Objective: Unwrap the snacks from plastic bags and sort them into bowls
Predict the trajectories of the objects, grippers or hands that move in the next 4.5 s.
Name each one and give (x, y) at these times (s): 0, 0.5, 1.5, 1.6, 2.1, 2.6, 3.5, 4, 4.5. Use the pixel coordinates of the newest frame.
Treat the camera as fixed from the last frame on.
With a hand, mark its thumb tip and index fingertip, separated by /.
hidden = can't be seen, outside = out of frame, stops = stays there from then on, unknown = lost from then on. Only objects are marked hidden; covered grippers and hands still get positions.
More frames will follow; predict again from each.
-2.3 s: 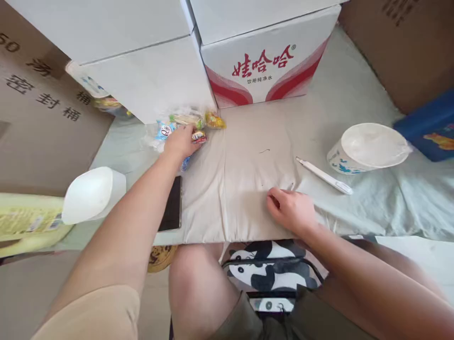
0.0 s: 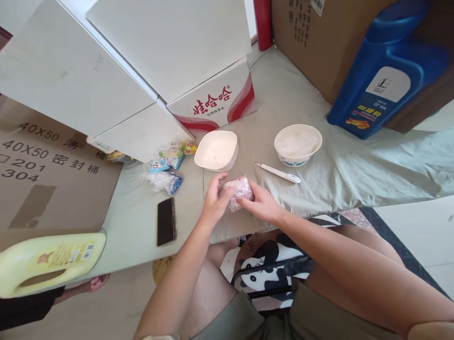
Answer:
red and yellow snack packets: (239, 192) (222, 193) (220, 194) (223, 193) (223, 195) (226, 195) (233, 200) (238, 203) (236, 204)
clear plastic wrap: (239, 192) (222, 193) (220, 194) (223, 193) (223, 195) (225, 194) (239, 203) stops
white craft knife: (279, 173) (269, 170) (253, 182) (253, 183) (248, 185) (246, 186) (233, 190) stops
left hand: (233, 184)/(228, 175) (216, 196)/(213, 185) (223, 201)/(215, 188) (224, 200)/(222, 189) (215, 195)/(217, 187) (217, 197)/(221, 189) (235, 200)/(231, 185) (234, 201)/(239, 196) (234, 203)/(237, 199)
right hand: (238, 199)/(237, 193) (270, 180)/(268, 168) (260, 185)/(256, 181) (260, 185)/(256, 182) (257, 188)/(254, 189) (256, 190)/(253, 193) (247, 204)/(246, 205) (252, 200)/(251, 201) (252, 200)/(250, 200)

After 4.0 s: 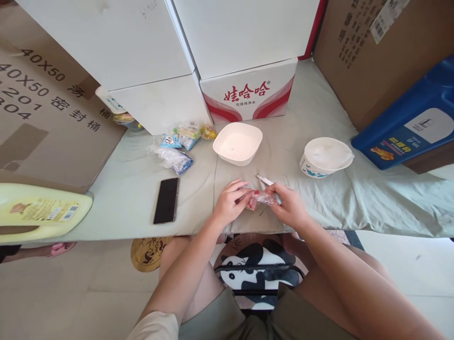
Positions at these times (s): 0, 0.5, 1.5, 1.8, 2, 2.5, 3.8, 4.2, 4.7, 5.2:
red and yellow snack packets: (254, 198) (251, 199) (248, 201) (249, 200) (249, 199) (248, 200) (249, 186) stops
clear plastic wrap: (260, 197) (258, 197) (257, 200) (257, 199) (257, 198) (256, 198) (261, 182) (261, 183) (252, 188) (252, 188)
left hand: (250, 195)/(254, 192) (249, 197)/(252, 194) (243, 202)/(250, 198) (242, 198)/(248, 195) (241, 196)/(247, 193) (240, 192)/(245, 190) (243, 199)/(251, 183) (244, 199)/(252, 194) (235, 196)/(239, 188) (235, 195)/(238, 189)
right hand: (269, 198)/(268, 199) (268, 198)/(267, 198) (267, 201)/(266, 201) (268, 200)/(267, 200) (269, 200)/(267, 199) (271, 198)/(268, 197) (291, 189)/(284, 188) (261, 198)/(253, 193) (266, 194)/(263, 187) (266, 194)/(263, 188)

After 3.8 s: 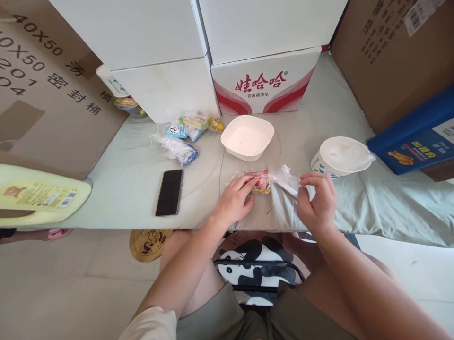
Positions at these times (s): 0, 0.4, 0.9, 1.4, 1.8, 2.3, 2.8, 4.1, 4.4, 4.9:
clear plastic wrap: (272, 179) (271, 180) (260, 184) (261, 184) (260, 184) (260, 184) (260, 185) stops
left hand: (250, 195)/(261, 180) (253, 196)/(262, 192) (242, 192)/(247, 184) (242, 191)/(246, 185) (242, 192)/(246, 186) (243, 193)/(246, 187) (243, 193)/(245, 187) (242, 191)/(246, 192) (243, 191)/(249, 187) (245, 193)/(250, 191)
right hand: (305, 188)/(298, 187) (271, 195)/(262, 190) (275, 191)/(272, 185) (276, 192)/(272, 186) (274, 195)/(271, 187) (272, 195)/(270, 187) (274, 194)/(273, 193) (278, 193)/(278, 195) (277, 192)/(276, 194) (272, 197)/(272, 199)

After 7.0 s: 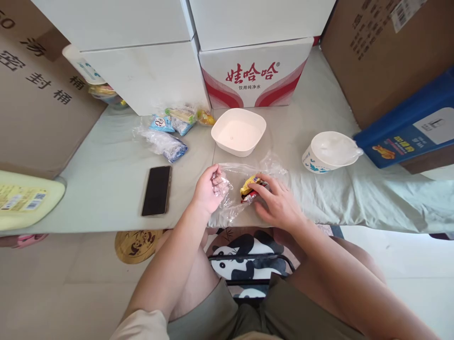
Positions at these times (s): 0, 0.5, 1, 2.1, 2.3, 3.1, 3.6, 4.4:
red and yellow snack packets: (250, 188) (255, 195) (257, 202) (234, 130) (234, 135) stops
clear plastic wrap: (237, 189) (235, 191) (226, 186) (214, 197) (208, 193) (235, 188) (243, 182) (237, 180)
left hand: (220, 165)/(217, 174) (222, 164)/(218, 172) (207, 162)/(203, 168) (196, 159)/(192, 165) (194, 158)/(189, 165) (228, 208)/(231, 191) (219, 179)/(225, 179) (201, 165)/(197, 168)
right hand: (259, 199)/(248, 185) (265, 199)/(248, 184) (263, 202)/(250, 195) (221, 134)/(230, 130) (224, 119)/(233, 121) (244, 206)/(240, 195) (258, 218)/(249, 207) (274, 188)/(278, 173)

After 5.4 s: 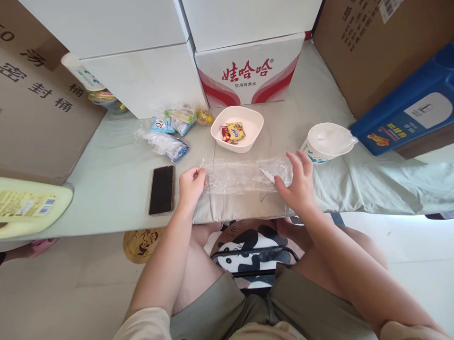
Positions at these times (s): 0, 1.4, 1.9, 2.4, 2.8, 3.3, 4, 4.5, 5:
clear plastic wrap: (243, 177) (256, 194) (251, 194) (257, 197) (247, 191) (249, 187) (253, 189) (267, 168) (308, 124)
left hand: (204, 170)/(205, 179) (217, 167)/(229, 168) (247, 188)/(245, 177) (232, 177)/(236, 182) (237, 184)/(234, 168) (245, 180)/(243, 175) (235, 174)/(235, 183) (267, 187)/(256, 175) (296, 133)/(293, 128)
right hand: (279, 176)/(284, 154) (259, 185)/(260, 187) (255, 190)/(252, 189) (272, 178)/(267, 178) (259, 187)/(258, 166) (257, 186)/(262, 163) (284, 177)/(270, 188) (271, 185)/(269, 183) (265, 184)/(258, 183)

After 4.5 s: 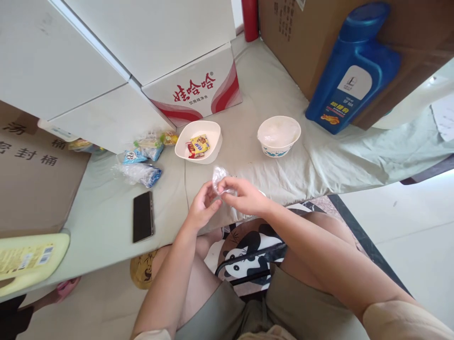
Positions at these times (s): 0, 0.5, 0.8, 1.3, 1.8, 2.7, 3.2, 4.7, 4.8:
clear plastic wrap: (219, 179) (238, 132) (287, 135) (289, 136) stops
white craft knife: (240, 185) (240, 185) (240, 185) (240, 185) (240, 185) hidden hidden (238, 179) (231, 181)
blue snack wrapped in plastic: (148, 176) (148, 176) (148, 176) (148, 176) (148, 176) (148, 176) (154, 180) (201, 174) (204, 176)
left hand: (221, 198)/(216, 186) (238, 140)/(229, 137) (276, 142)/(282, 134) (285, 146)/(284, 148) (234, 128)/(230, 138) (194, 198)/(201, 199) (203, 197)/(208, 178) (202, 181)/(198, 170) (205, 183)/(200, 169)
right hand: (222, 196)/(220, 195) (224, 194)/(220, 194) (222, 193)/(220, 194) (222, 195)/(218, 196) (221, 196)/(219, 198) (182, 180)/(187, 179) (148, 189)/(145, 173) (230, 180)/(231, 181) (226, 182)/(225, 186)

